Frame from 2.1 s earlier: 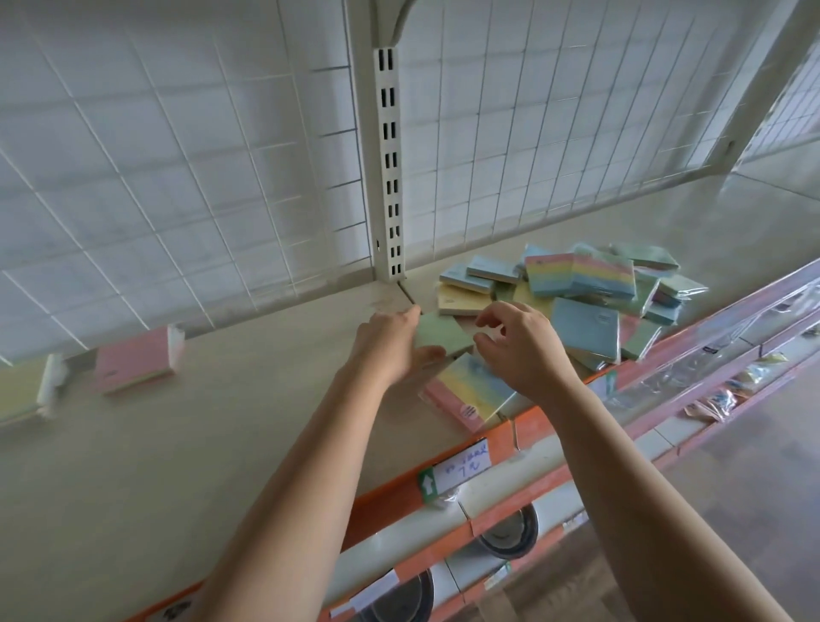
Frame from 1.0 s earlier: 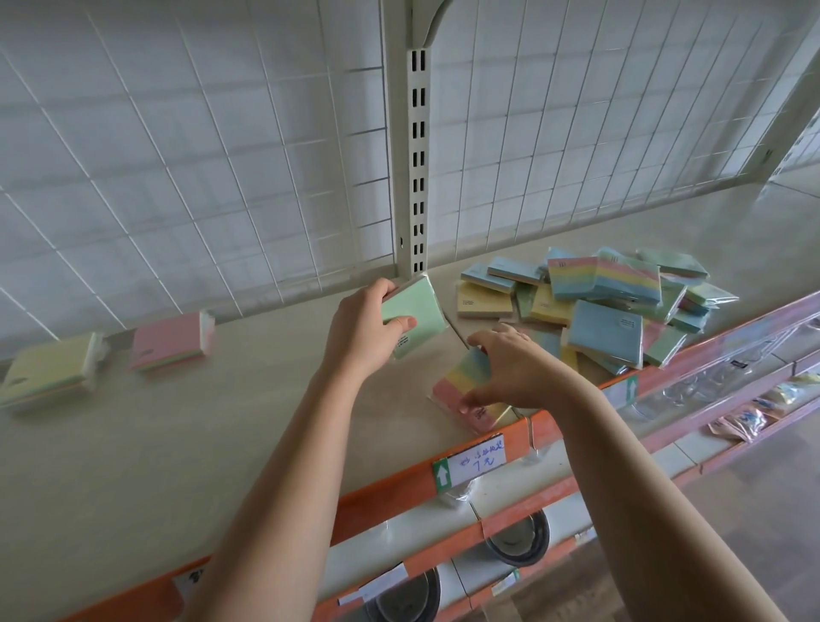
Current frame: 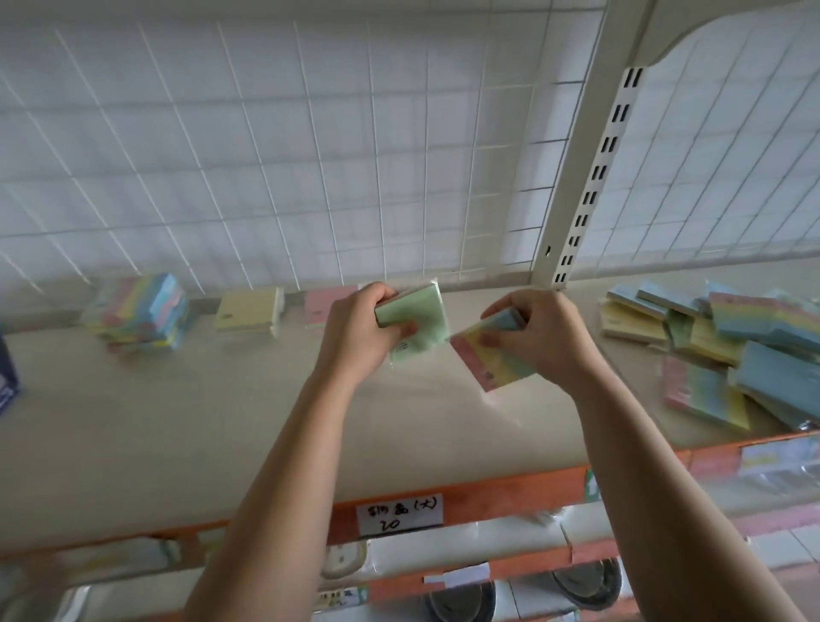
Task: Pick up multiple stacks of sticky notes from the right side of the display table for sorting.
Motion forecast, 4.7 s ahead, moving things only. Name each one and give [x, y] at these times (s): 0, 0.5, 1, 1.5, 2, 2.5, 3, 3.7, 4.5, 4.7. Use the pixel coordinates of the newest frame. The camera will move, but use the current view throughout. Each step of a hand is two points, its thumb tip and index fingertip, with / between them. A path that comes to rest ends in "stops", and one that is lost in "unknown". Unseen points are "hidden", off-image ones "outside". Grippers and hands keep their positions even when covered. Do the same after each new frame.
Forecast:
green sticky note pad: [414, 319] [299, 334] [213, 354] [166, 365] [150, 379] [140, 379] [136, 376] [232, 350] [413, 344] [434, 338]
rainbow sticky note pad with blue edge: [493, 351] [371, 346] [290, 332] [207, 295] [127, 288] [127, 297] [123, 292] [129, 294] stops
left hand: [413, 330]/[403, 309] [288, 343]/[271, 328] [192, 362]/[174, 347] [131, 371]/[119, 348] [107, 383]/[101, 359] [93, 384]/[86, 363] [91, 378]/[84, 360] [198, 353]/[186, 341] [405, 343]/[398, 328] [428, 338]/[426, 320]
right hand: [478, 341]/[484, 324] [376, 336]/[382, 323] [304, 332]/[299, 314] [225, 287]/[219, 270] [135, 289]/[156, 256] [133, 296]/[132, 294] [118, 305]/[134, 292] [259, 300]/[256, 301] [473, 315]/[470, 311] [499, 318]/[495, 314]

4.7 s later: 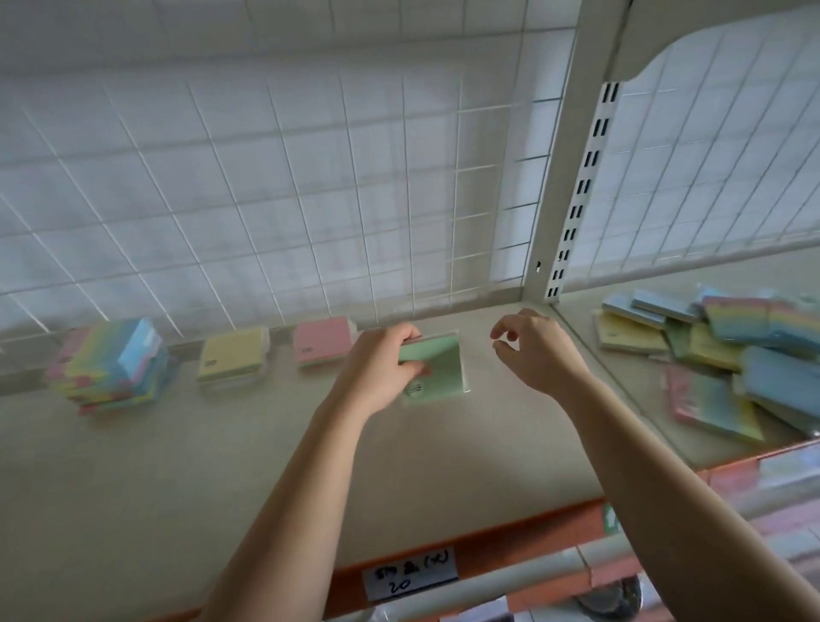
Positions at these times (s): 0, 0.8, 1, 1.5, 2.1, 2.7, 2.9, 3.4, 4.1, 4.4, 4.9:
green sticky note pad: [432, 367] [430, 340] [426, 331] [420, 324] stops
blue sticky note pad: [783, 381] [783, 381] [783, 381] [783, 381] [783, 381] [783, 381] [783, 381] [773, 370] [785, 376] [801, 345] [800, 348]
rainbow sticky note pad with yellow edge: [712, 401] [712, 401] [712, 401] [712, 401] [712, 401] [712, 401] [712, 401] [712, 401] [708, 401] [699, 403] [693, 399]
left hand: [426, 370]/[422, 351] [443, 358]/[427, 342] [437, 349]/[424, 331] [429, 343]/[407, 329] [426, 341]/[406, 327] [490, 337]/[484, 318] [550, 337]/[548, 318] [706, 370]/[705, 344] [764, 405]/[714, 373] [744, 445]/[686, 389] [725, 435]/[693, 367]
right hand: [497, 341]/[493, 336] [498, 348]/[491, 345] [498, 348]/[490, 345] [498, 348]/[491, 346] [498, 349]/[490, 346] [553, 348]/[540, 339] [607, 345]/[593, 336] [752, 373]/[749, 350] [768, 371]/[780, 345] [800, 335]/[819, 323] [807, 330]/outside

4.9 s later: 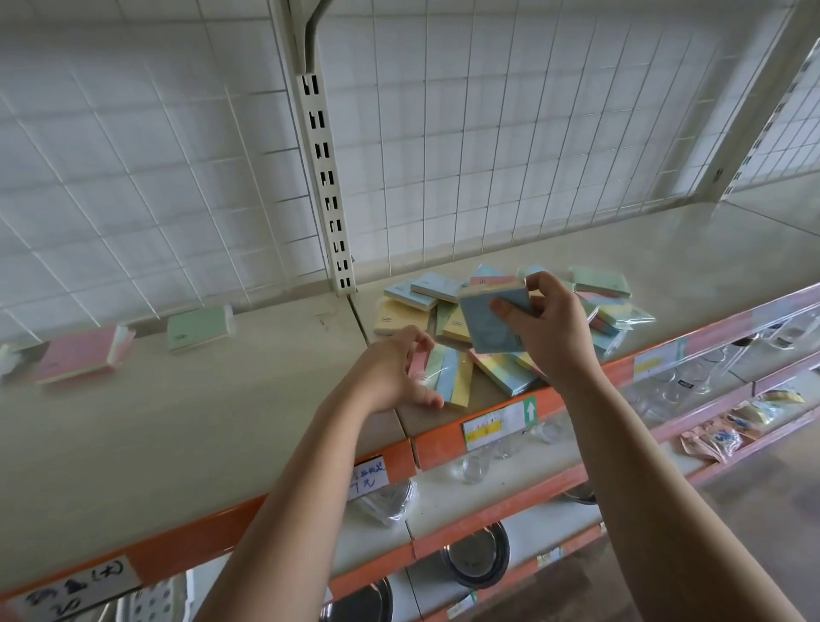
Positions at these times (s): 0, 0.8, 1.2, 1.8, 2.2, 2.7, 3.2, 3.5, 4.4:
blue sticky note pad: [496, 319] [394, 325] [286, 335] [74, 358] outside outside outside outside outside
rainbow sticky note pad with yellow edge: [441, 373] [326, 354] [220, 354] [14, 393] outside outside outside outside outside
left hand: [444, 404]/[433, 344] [303, 344]/[302, 320] [189, 344]/[191, 348] outside outside outside outside outside outside
right hand: [493, 302]/[512, 299] [409, 315]/[403, 294] [295, 312]/[295, 311] [102, 336]/[109, 335] outside outside outside outside outside

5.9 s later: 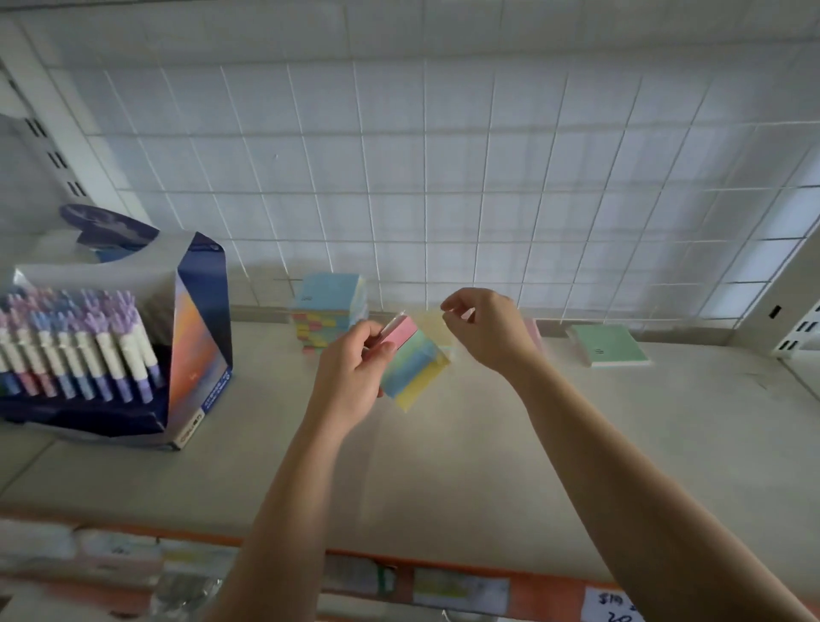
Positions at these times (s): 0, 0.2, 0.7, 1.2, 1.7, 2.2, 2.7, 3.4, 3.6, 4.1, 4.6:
blue sticky note pad: [327, 291] [327, 291] [325, 291] [324, 291] [327, 283] [404, 296] [416, 318] [456, 326] [477, 328] [595, 350] [736, 379]
rainbow sticky note pad with yellow edge: [411, 362] [374, 369] [333, 365] [334, 365] [321, 345] [322, 308] [326, 304] [330, 294] [335, 292] [326, 294] [326, 294]
left hand: [386, 342]/[391, 343] [344, 347]/[348, 349] [306, 332]/[307, 342] [308, 331]/[309, 342] [275, 334]/[284, 323] [279, 284]/[273, 284] [319, 318]/[311, 307] [333, 314]/[319, 291] [342, 304]/[326, 281] [505, 348]/[505, 343] [658, 399]/[660, 388]
right hand: [451, 314]/[442, 312] [389, 299]/[388, 302] [329, 302]/[359, 287] [326, 302]/[356, 276] [341, 285]/[362, 269] [420, 287]/[425, 274] [431, 308]/[434, 295] [470, 315]/[477, 303] [491, 318]/[501, 307] [609, 340]/[621, 331] [754, 390]/[769, 345]

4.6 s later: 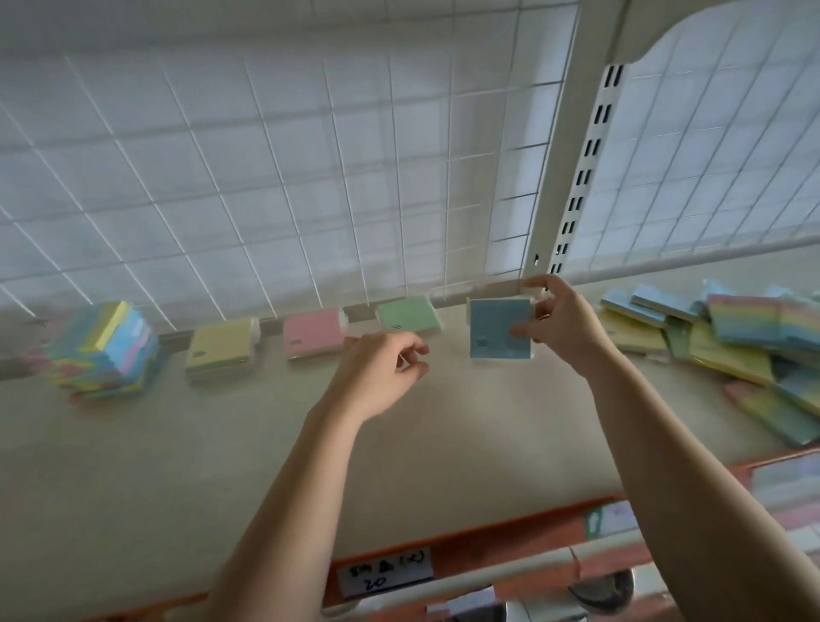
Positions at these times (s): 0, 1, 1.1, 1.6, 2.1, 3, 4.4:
blue sticky note pad: [500, 328] [494, 316] [492, 311] [483, 302] stops
blue sticky note pad: [666, 303] [666, 303] [666, 303] [666, 303] [663, 302] [658, 300] [711, 267]
left hand: [427, 364]/[429, 354] [443, 373]/[446, 359] [440, 372]/[444, 358] [441, 367]/[446, 358] [487, 356]/[486, 338] [619, 321]/[618, 297] [638, 313]/[632, 258]
right hand: [515, 334]/[522, 293] [494, 337]/[504, 310] [495, 331]/[500, 306] [504, 316]/[500, 296] [583, 292]/[571, 287] [664, 303]/[673, 288] [717, 265]/[721, 259]

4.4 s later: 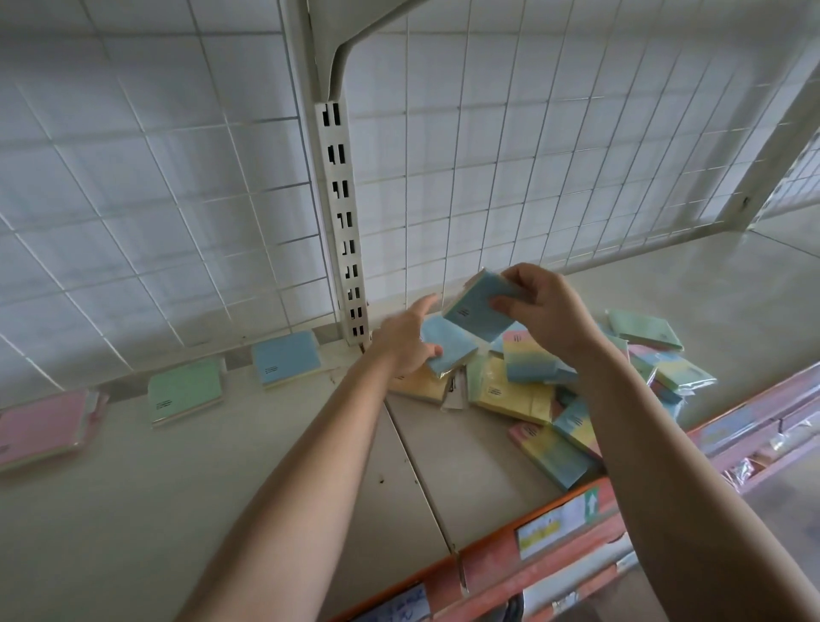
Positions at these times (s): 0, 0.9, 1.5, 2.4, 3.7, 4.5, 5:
blue sticky note pad: [487, 305] [333, 348] [283, 360] [280, 354] [296, 368] [296, 368] hidden
blue sticky note pad: [447, 344] [278, 390] [180, 411] [186, 405] [279, 347] [279, 346] [286, 345]
left hand: [440, 353]/[434, 295] [272, 382]/[270, 378] [164, 403]/[171, 395] [160, 403]/[165, 403] [289, 369]/[257, 333] [281, 367]/[269, 359] [295, 367]/[287, 344]
right hand: [494, 302]/[495, 296] [351, 340]/[344, 323] [306, 357]/[298, 336] [288, 375]/[297, 347] [366, 381]/[354, 373] [383, 381]/[369, 377] [416, 379]/[420, 365]

